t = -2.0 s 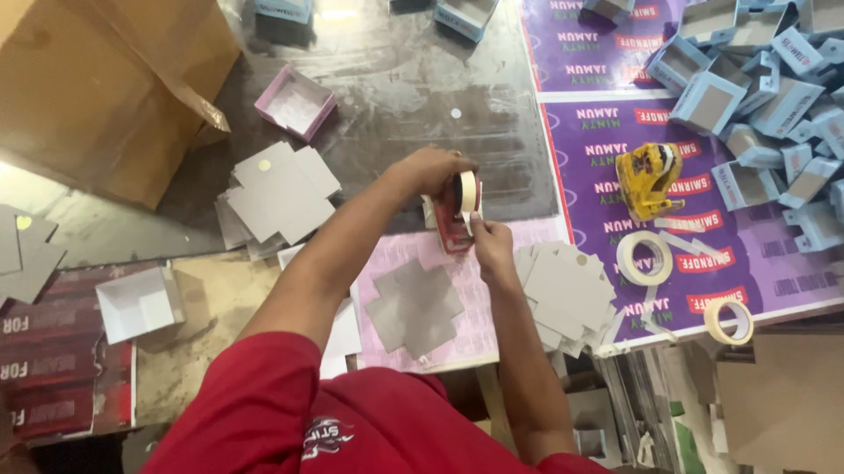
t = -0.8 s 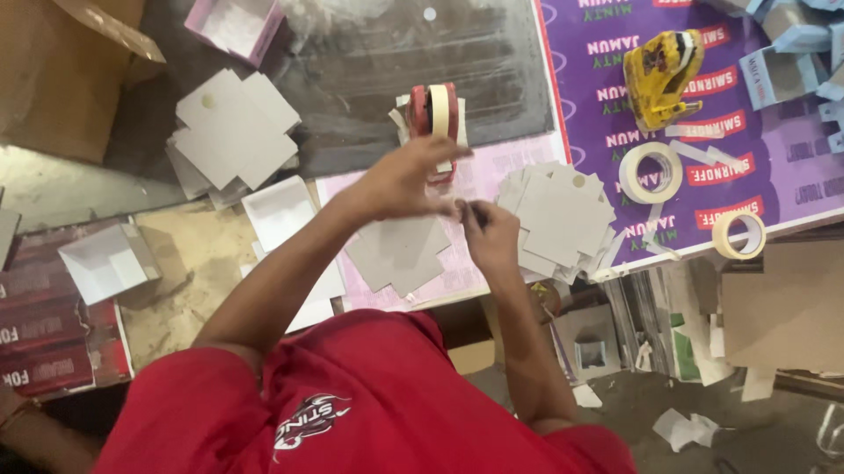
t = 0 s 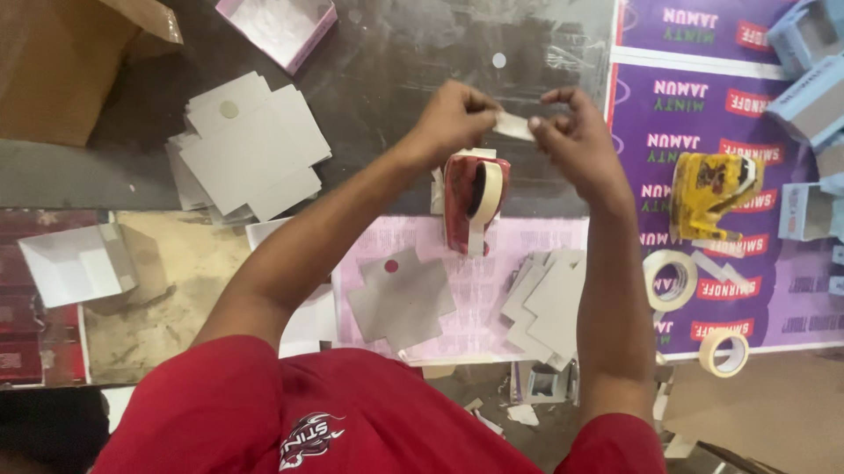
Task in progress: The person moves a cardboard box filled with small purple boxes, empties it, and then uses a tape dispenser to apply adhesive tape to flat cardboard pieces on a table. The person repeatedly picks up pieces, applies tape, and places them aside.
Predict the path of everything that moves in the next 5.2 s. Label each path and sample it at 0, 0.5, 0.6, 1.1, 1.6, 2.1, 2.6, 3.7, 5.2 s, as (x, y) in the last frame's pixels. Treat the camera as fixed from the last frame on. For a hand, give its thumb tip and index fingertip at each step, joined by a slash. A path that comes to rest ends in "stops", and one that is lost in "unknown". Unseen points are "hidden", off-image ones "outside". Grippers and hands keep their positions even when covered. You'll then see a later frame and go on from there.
long masking tape strip: (513, 126) (470, 152) (469, 152) (470, 152) (465, 152) (456, 148) stops
short masking tape piece: hidden hidden hidden hidden hidden hidden (487, 200) (550, 212) (511, 235)
left hand: (492, 119)/(499, 118) (447, 151)/(447, 149) (447, 154)/(447, 151) (450, 162)/(440, 148) (460, 150)/(438, 115) (422, 148)/(422, 131) (402, 262)/(405, 250) (370, 294)/(365, 281) (457, 204)/(477, 169)
right hand: (531, 126)/(542, 106) (485, 156)/(499, 145) (484, 159)/(501, 147) (484, 167)/(508, 156) (475, 159)/(508, 156) (516, 143)/(527, 142) (485, 187)/(475, 192) (505, 220)/(549, 200) (475, 225)/(509, 212)

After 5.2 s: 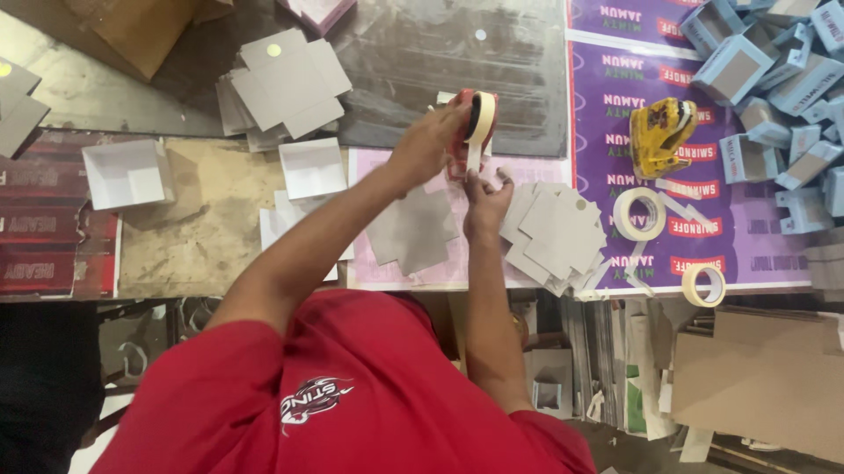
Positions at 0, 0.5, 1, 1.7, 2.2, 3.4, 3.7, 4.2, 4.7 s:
short masking tape piece: (502, 174) (496, 177) (505, 178) (517, 205) (505, 193) (512, 39) (477, 89) (472, 93) (483, 103)
short masking tape piece: (473, 165) (471, 165) (473, 167) (491, 206) (485, 192) (480, 66) (463, 110) (465, 115) (471, 115)
left hand: (455, 147)/(471, 107) (467, 130)/(502, 104) (467, 132)/(506, 101) (468, 131)/(506, 103) (471, 124)/(487, 73) (477, 73)/(474, 76) (458, 120)/(457, 118) (456, 126)/(453, 122) (464, 126)/(463, 115)
right hand: (471, 162)/(500, 158) (469, 164)/(491, 161) (468, 171)/(497, 166) (487, 202)/(516, 194) (451, 201)/(507, 185) (489, 76)/(508, 47) (473, 118)/(476, 95) (471, 126)/(480, 97) (471, 126)/(485, 111)

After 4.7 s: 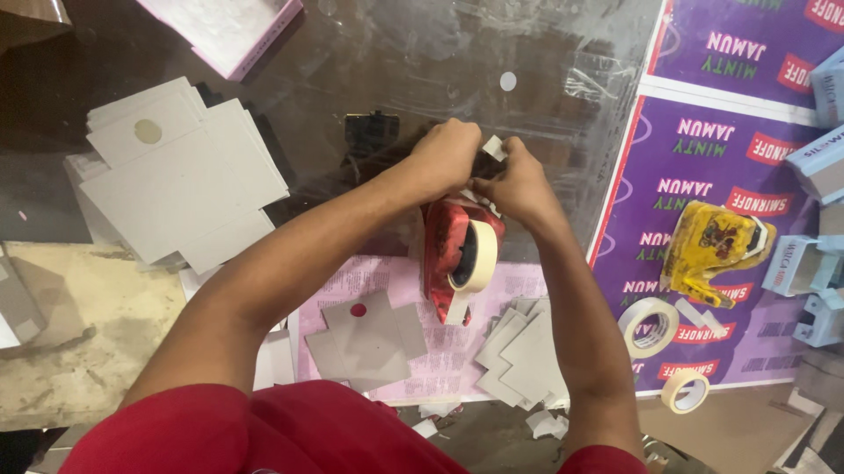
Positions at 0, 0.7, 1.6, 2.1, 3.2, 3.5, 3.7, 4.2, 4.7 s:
short masking tape piece: (494, 147) (512, 161) (519, 156) (517, 153) (523, 122) (527, 135) (488, 154) (464, 180) (463, 180)
short masking tape piece: (472, 187) (471, 169) (471, 190) (470, 187) (464, 175) stops
left hand: (463, 175)/(464, 158) (469, 154)/(467, 136) (457, 175)/(470, 157) (475, 162)/(482, 119) (466, 145)/(462, 120) (448, 132)/(437, 132) (446, 138)/(433, 138) (446, 148)/(432, 147) (445, 148)/(433, 148)
right hand: (472, 183)/(496, 158) (491, 165)/(504, 168) (497, 159)/(509, 160) (477, 171)/(506, 156) (506, 138)/(524, 111) (520, 135)/(520, 133) (495, 150)/(520, 105) (469, 189)/(469, 130) (466, 193)/(479, 150)

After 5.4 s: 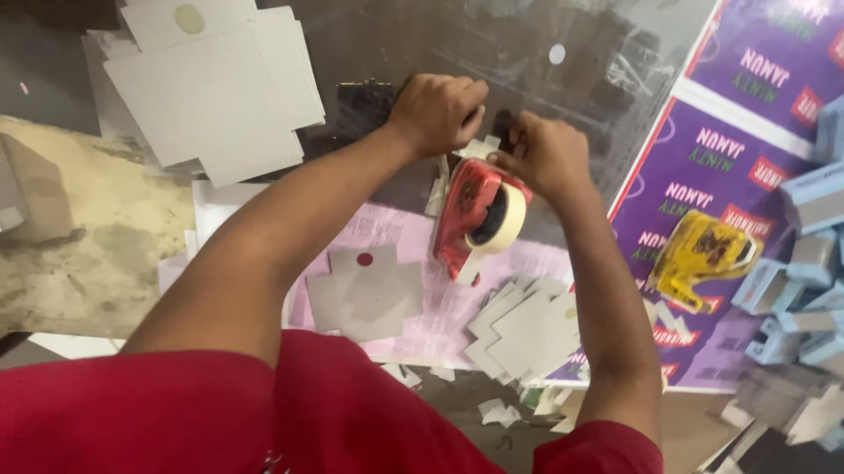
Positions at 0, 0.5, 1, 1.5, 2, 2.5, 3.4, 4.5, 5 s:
short masking tape piece: (491, 145) (511, 162) (511, 162) (511, 162) hidden hidden hidden hidden hidden
short masking tape piece: hidden (480, 253) (478, 271) (469, 272) (452, 321) (396, 231) (442, 149) (438, 152) (439, 143)
left hand: (480, 111)/(469, 104) (467, 186)/(499, 156) (459, 232)/(506, 173) (460, 235)/(508, 176) (465, 232)/(507, 164) (396, 243)/(402, 218) (439, 151)/(447, 133) (440, 156)/(429, 123) (434, 156)/(449, 141)
right hand: (497, 163)/(520, 141) (487, 259)/(489, 249) (477, 282)/(474, 270) (473, 283)/(473, 285) (448, 312)/(456, 321) (395, 244)/(429, 224) (382, 218)/(408, 204) (375, 206)/(407, 197) (377, 203)/(407, 194)

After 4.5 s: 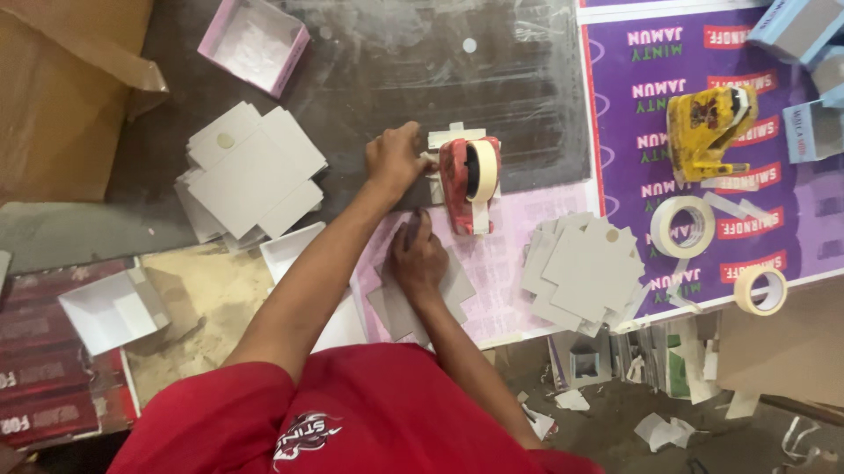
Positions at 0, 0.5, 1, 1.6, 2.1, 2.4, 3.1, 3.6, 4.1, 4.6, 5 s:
short masking tape piece: hidden hidden hidden (481, 187) (483, 215) (491, 245) (435, 219) (431, 150) (428, 151) (431, 149) hidden
left hand: (435, 164)/(414, 144) (432, 168)/(438, 152) (434, 179)/(438, 149) (441, 180)/(439, 143) (440, 181)/(438, 144) (439, 180)/(438, 142) (430, 219)/(433, 215) (429, 145)/(429, 137) (431, 157)/(422, 137) (431, 150)/(415, 121) (429, 150)/(432, 139)
right hand: (403, 225)/(424, 206) (403, 222)/(422, 204) (413, 225)/(418, 216) (478, 181)/(483, 192) (484, 216)/(476, 224) (496, 236)/(501, 244) (436, 218)/(460, 205) (426, 246)/(439, 233) (445, 248)/(465, 234) stops

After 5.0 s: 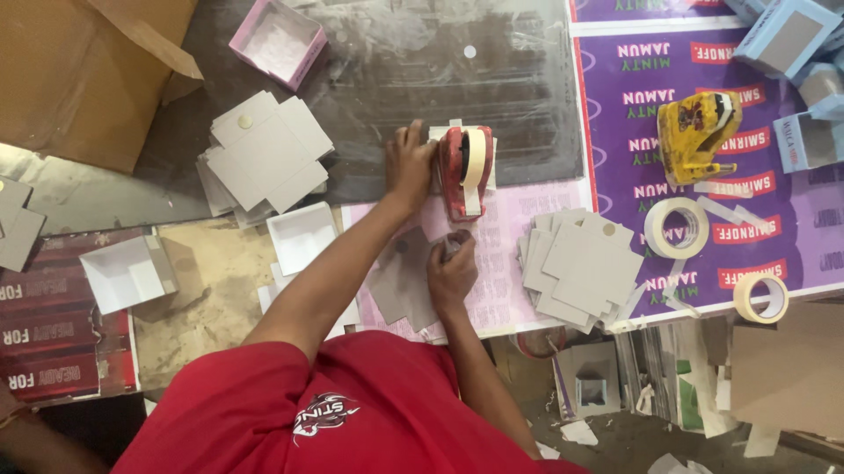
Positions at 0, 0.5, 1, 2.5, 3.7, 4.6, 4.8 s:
short masking tape piece: hidden hidden hidden (497, 232) (444, 210) (432, 145) (432, 144)
left hand: (433, 152)/(436, 142) (434, 165)/(438, 139) (432, 175)/(441, 140) (432, 166)/(440, 135) (440, 216)/(445, 201) (429, 146)/(429, 142) (430, 144)/(427, 113)
right hand: (440, 243)/(457, 231) (440, 242)/(456, 229) (465, 237)/(475, 227) (494, 228)/(496, 229) (441, 210)/(453, 224) (448, 247)/(456, 249) (449, 246)/(457, 248)

